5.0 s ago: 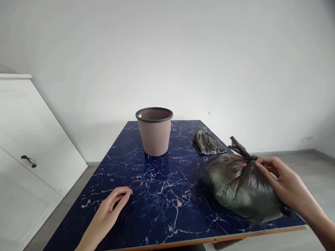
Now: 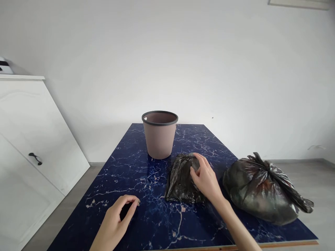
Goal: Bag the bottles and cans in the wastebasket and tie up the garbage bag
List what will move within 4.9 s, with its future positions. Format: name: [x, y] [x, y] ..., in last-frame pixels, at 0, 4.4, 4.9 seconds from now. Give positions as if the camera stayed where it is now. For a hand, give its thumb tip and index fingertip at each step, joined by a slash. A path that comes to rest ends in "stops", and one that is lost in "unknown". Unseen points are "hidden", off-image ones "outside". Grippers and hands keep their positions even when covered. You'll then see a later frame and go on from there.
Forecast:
mauve plastic wastebasket: [160, 135] [177, 156] [184, 169]
left hand: [138, 202]/[140, 200] [179, 146]/[178, 146] [178, 166]/[184, 162]

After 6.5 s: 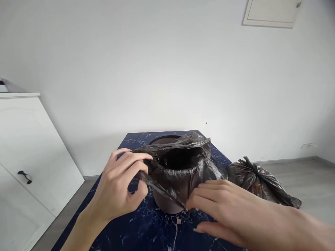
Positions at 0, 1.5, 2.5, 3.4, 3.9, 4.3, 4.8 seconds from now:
mauve plastic wastebasket: [172, 183] [172, 180] [172, 178] [200, 146] [216, 144] stops
empty black bin liner: [179, 167] [176, 167] [175, 170] [203, 134] [218, 133] [223, 134] [223, 134]
left hand: [143, 174]/[147, 177] [149, 145]/[154, 147] [140, 170]/[141, 163] [138, 183]/[142, 189] [140, 186]/[143, 190] [149, 217]/[150, 205] [148, 220]/[151, 203]
right hand: [199, 227]/[196, 221] [187, 145]/[189, 150] [194, 178]/[188, 165] [205, 137]/[207, 137] [218, 133]/[223, 133] [196, 195]/[191, 181] [185, 217]/[183, 198]

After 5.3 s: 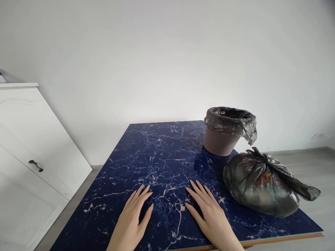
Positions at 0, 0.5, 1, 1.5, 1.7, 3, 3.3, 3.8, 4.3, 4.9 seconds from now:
filled black garbage bag: [261, 184] [261, 184] [261, 184] [261, 184] [261, 184] [261, 184] [261, 184] [257, 182] [242, 182] [171, 179]
right hand: [188, 204]/[185, 187] [188, 205]/[185, 187] [188, 205]/[184, 188] [188, 204]/[185, 188] [188, 203]/[184, 188] [188, 204]/[184, 188] [189, 204]/[185, 189] [305, 186]/[319, 175] [280, 184]/[270, 174] [206, 195]/[201, 190]

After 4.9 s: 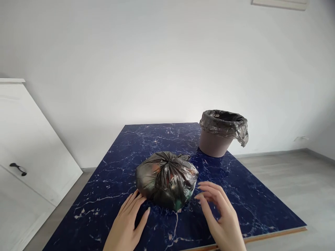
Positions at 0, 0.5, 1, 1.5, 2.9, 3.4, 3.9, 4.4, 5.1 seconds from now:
filled black garbage bag: [167, 181] [163, 180] [166, 179] [162, 183] [165, 187] [166, 191] [164, 192] [160, 193] [156, 200]
left hand: [147, 211]/[149, 194] [146, 211]/[149, 195] [140, 182]/[143, 175] [166, 158]/[165, 162] [175, 195]/[179, 185] [155, 203]/[156, 208] [156, 204]/[155, 185] [153, 203]/[152, 208] [115, 204]/[117, 203]
right hand: [202, 196]/[197, 191] [174, 174]/[175, 166] [176, 181]/[174, 175] [171, 172]/[174, 176] [190, 225]/[178, 226] unknown

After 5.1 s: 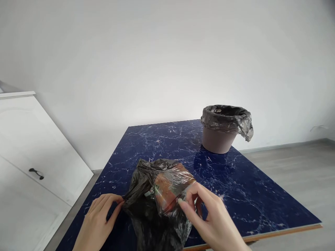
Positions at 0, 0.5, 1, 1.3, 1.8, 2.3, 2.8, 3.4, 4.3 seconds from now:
filled black garbage bag: [160, 199] [157, 200] [160, 199] [162, 202] [150, 208] [152, 208] [152, 208] [153, 208] [161, 201]
orange drink can: [163, 195] [163, 195] [148, 199] [142, 201] [129, 190] [118, 181] [109, 173] [115, 172] [115, 172]
right hand: [182, 201]/[190, 209] [175, 218]/[177, 218] [170, 217]/[174, 224] [179, 202]/[184, 212] [188, 196]/[191, 204] [187, 199]/[191, 208] [188, 199]/[191, 209] [188, 199]/[192, 208] [199, 186]/[200, 183]

